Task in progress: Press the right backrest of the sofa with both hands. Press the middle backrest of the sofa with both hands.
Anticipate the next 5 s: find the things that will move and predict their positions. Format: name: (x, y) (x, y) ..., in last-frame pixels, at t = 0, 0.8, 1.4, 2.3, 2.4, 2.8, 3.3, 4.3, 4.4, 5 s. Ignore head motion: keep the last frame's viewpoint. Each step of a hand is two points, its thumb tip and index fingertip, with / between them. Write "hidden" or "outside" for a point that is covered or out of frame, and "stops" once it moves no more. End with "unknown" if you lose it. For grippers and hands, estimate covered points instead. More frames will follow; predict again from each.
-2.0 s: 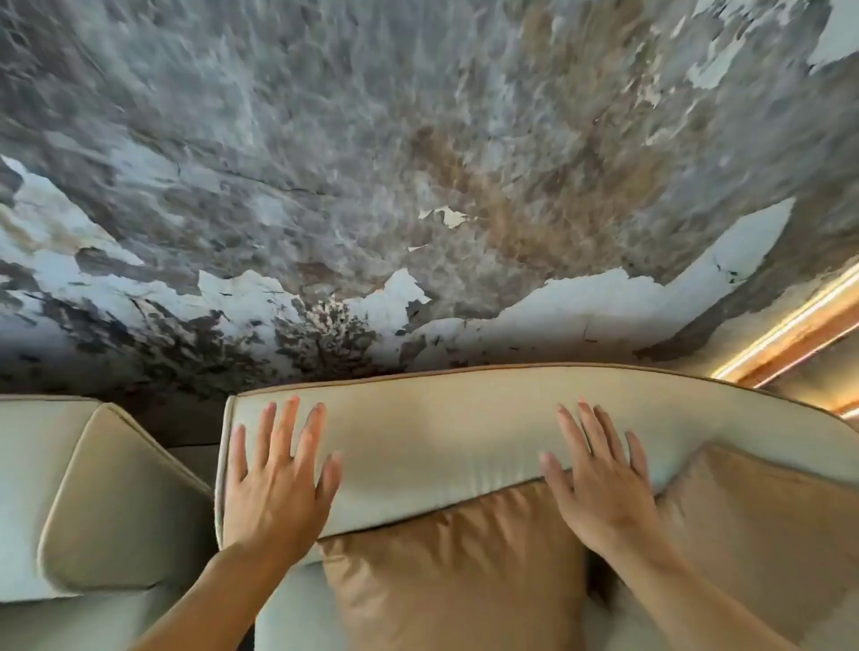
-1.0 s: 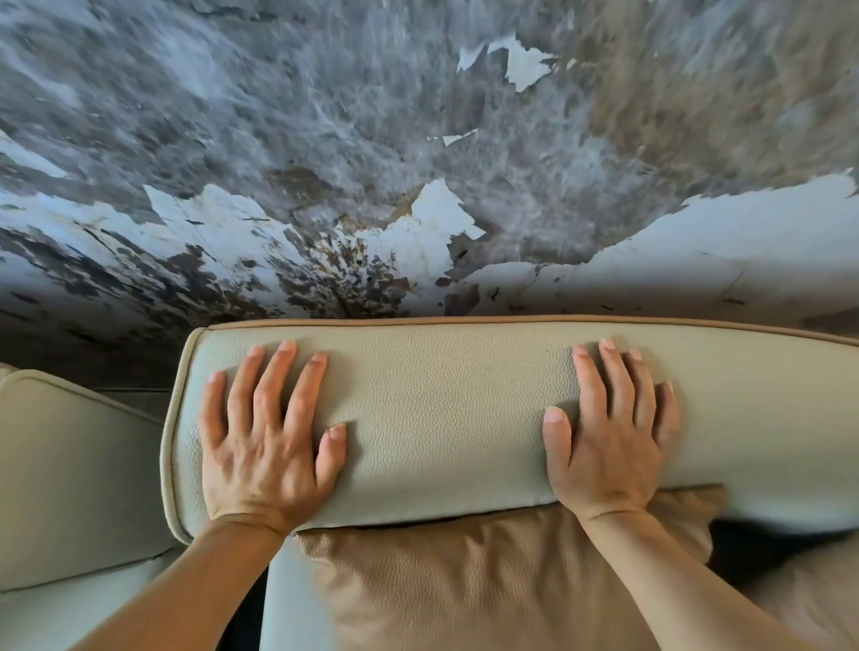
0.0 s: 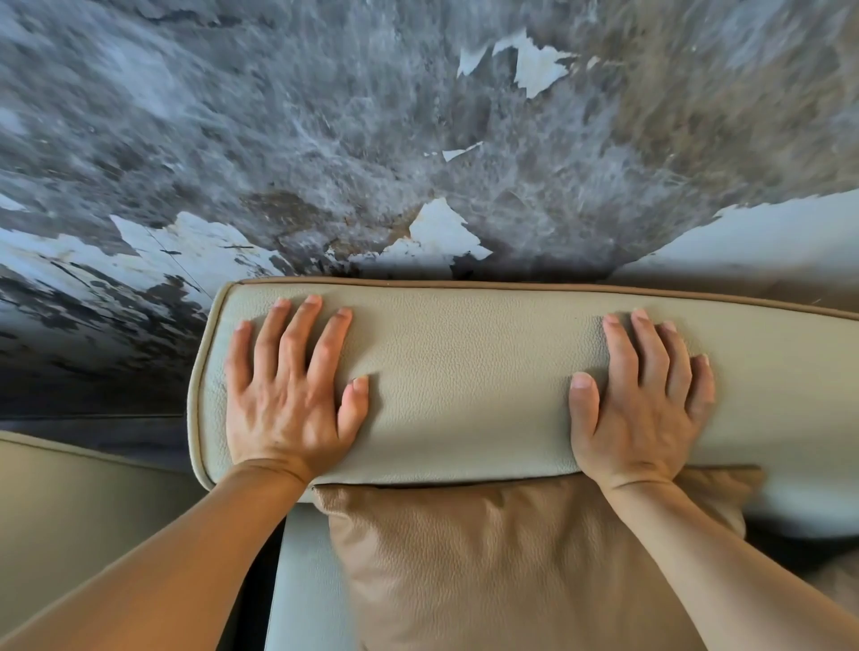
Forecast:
cream leather sofa section with sloping backrest and rounded seat: (523, 463) (522, 436) (538, 432) (658, 614) stops
left hand: (356, 367)/(329, 307) (372, 328)/(345, 273) (372, 335)/(351, 283) (123, 543)/(159, 385) outside unknown
right hand: (588, 364)/(623, 317) (589, 336)/(624, 294) (588, 340)/(620, 294) outside/(737, 468) unknown

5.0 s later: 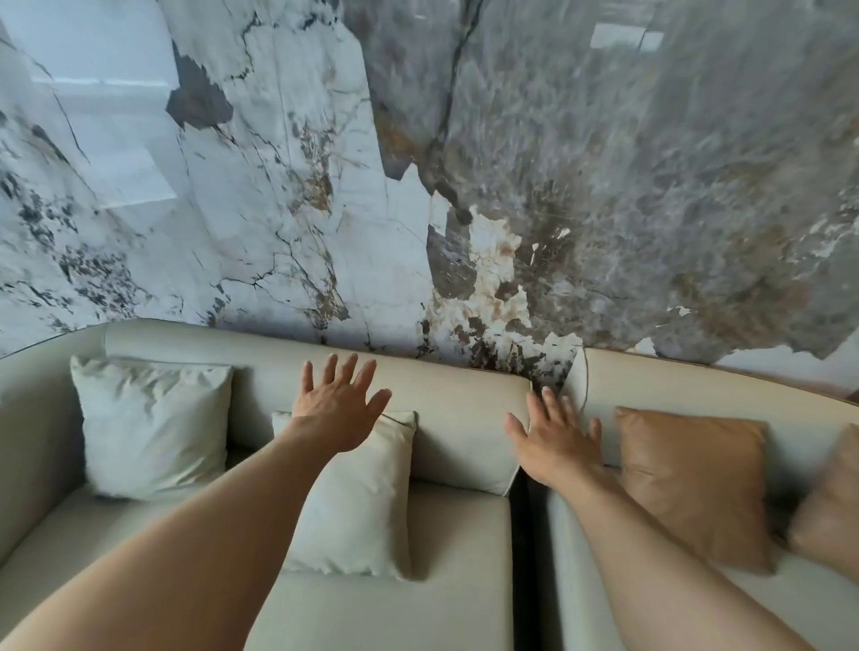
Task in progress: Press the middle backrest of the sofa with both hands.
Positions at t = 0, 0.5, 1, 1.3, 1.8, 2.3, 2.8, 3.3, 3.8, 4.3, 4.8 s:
cream leather sofa section with curved armrest: (275, 517) (275, 517) (275, 517) (275, 517) (275, 517) (378, 471) (382, 462) (382, 453) (385, 444) (390, 437) (389, 437)
left hand: (384, 388)/(369, 355) (391, 368)/(381, 339) (425, 372)/(415, 350) (429, 383)/(420, 361) (418, 381)/(408, 362) (414, 379)/(405, 364) (415, 369)/(406, 354) (416, 363)/(406, 348) (417, 355)/(406, 342) stops
right hand: (508, 411)/(530, 387) (495, 394)/(519, 372) (508, 382)/(523, 366) (490, 391)/(503, 377) (465, 388)/(475, 373) (463, 388)/(476, 375) (464, 376)/(475, 364) (464, 368)/(474, 356) (463, 360)/(473, 347) stops

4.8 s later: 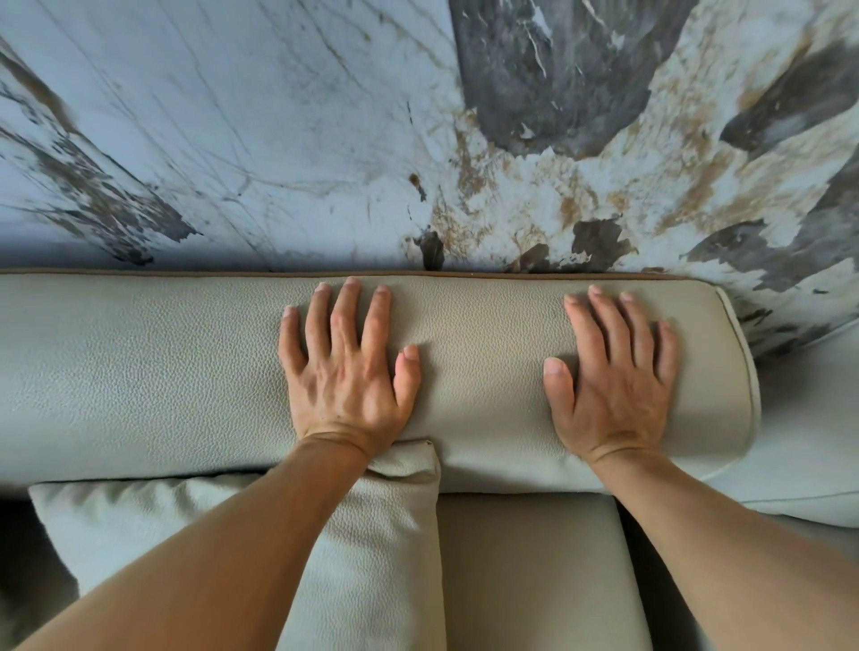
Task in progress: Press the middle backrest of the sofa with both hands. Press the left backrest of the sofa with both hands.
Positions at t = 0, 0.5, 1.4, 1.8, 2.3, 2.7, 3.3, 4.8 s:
cream leather sofa section with curved armrest: (369, 463) (137, 578) stops
left hand: (403, 343)/(371, 291) (407, 359)/(371, 298) outside unknown
right hand: (555, 348)/(580, 295) (554, 352)/(576, 299) outside/(738, 585) unknown

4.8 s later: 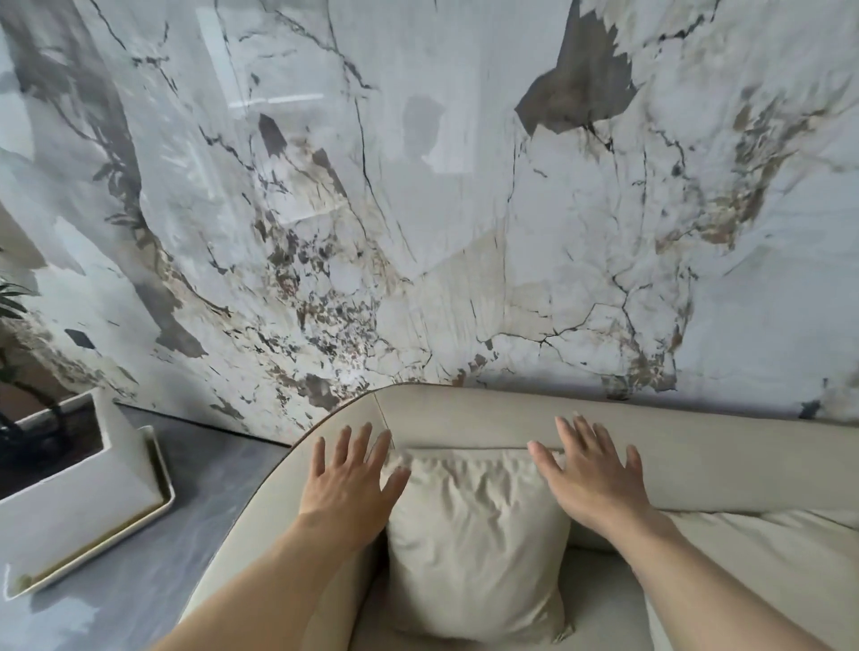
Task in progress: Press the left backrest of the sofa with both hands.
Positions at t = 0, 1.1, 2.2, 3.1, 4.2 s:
cream leather sofa section with curved armrest: (577, 570) (505, 578) (502, 533) (498, 521) (554, 614)
left hand: (403, 461)/(385, 419) (425, 425)/(413, 398) (429, 403)/(418, 378) (432, 391)/(423, 368) (400, 419)/(395, 388)
right hand: (533, 439)/(558, 409) (470, 431)/(490, 405) (473, 408)/(493, 385) (474, 397)/(495, 377) (453, 426)/(481, 408)

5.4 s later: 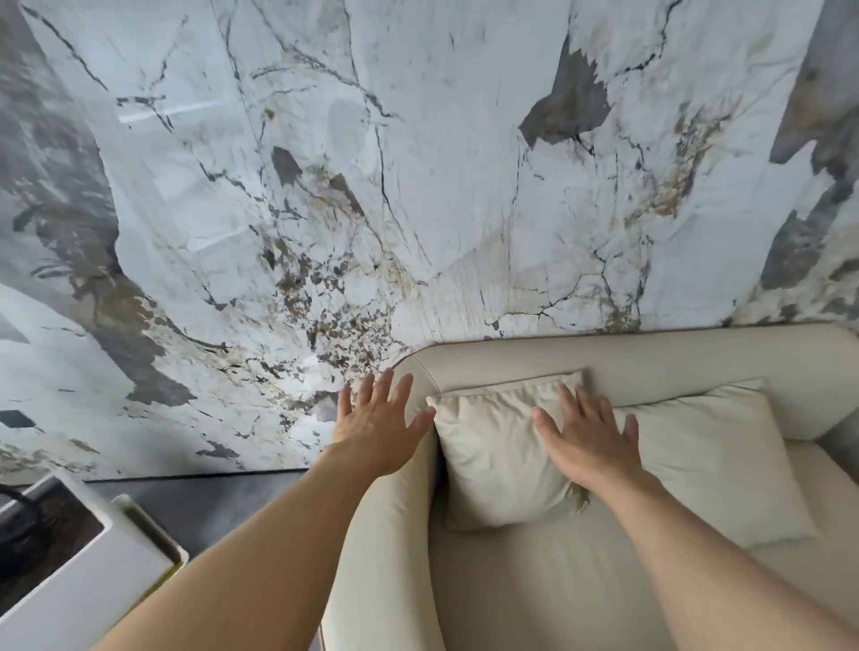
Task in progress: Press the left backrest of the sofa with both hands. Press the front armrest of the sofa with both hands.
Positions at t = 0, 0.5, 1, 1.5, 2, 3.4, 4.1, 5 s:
cream leather sofa section with curved armrest: (584, 523) (584, 523) (584, 523) (584, 523) (584, 523) (502, 493) (527, 477) (534, 452)
left hand: (428, 405)/(406, 368) (418, 349)/(418, 322) (417, 364)/(433, 334) (396, 350)/(421, 324) (390, 334)/(419, 319) (389, 460)/(414, 451) (431, 457)/(455, 448) (458, 455)/(479, 446)
right hand: (538, 407)/(560, 380) (483, 378)/(521, 366) (484, 406)/(539, 402) (439, 414)/(498, 421) (396, 399)/(441, 420) (369, 519)/(399, 539) (417, 516)/(448, 534) (448, 514)/(478, 534)

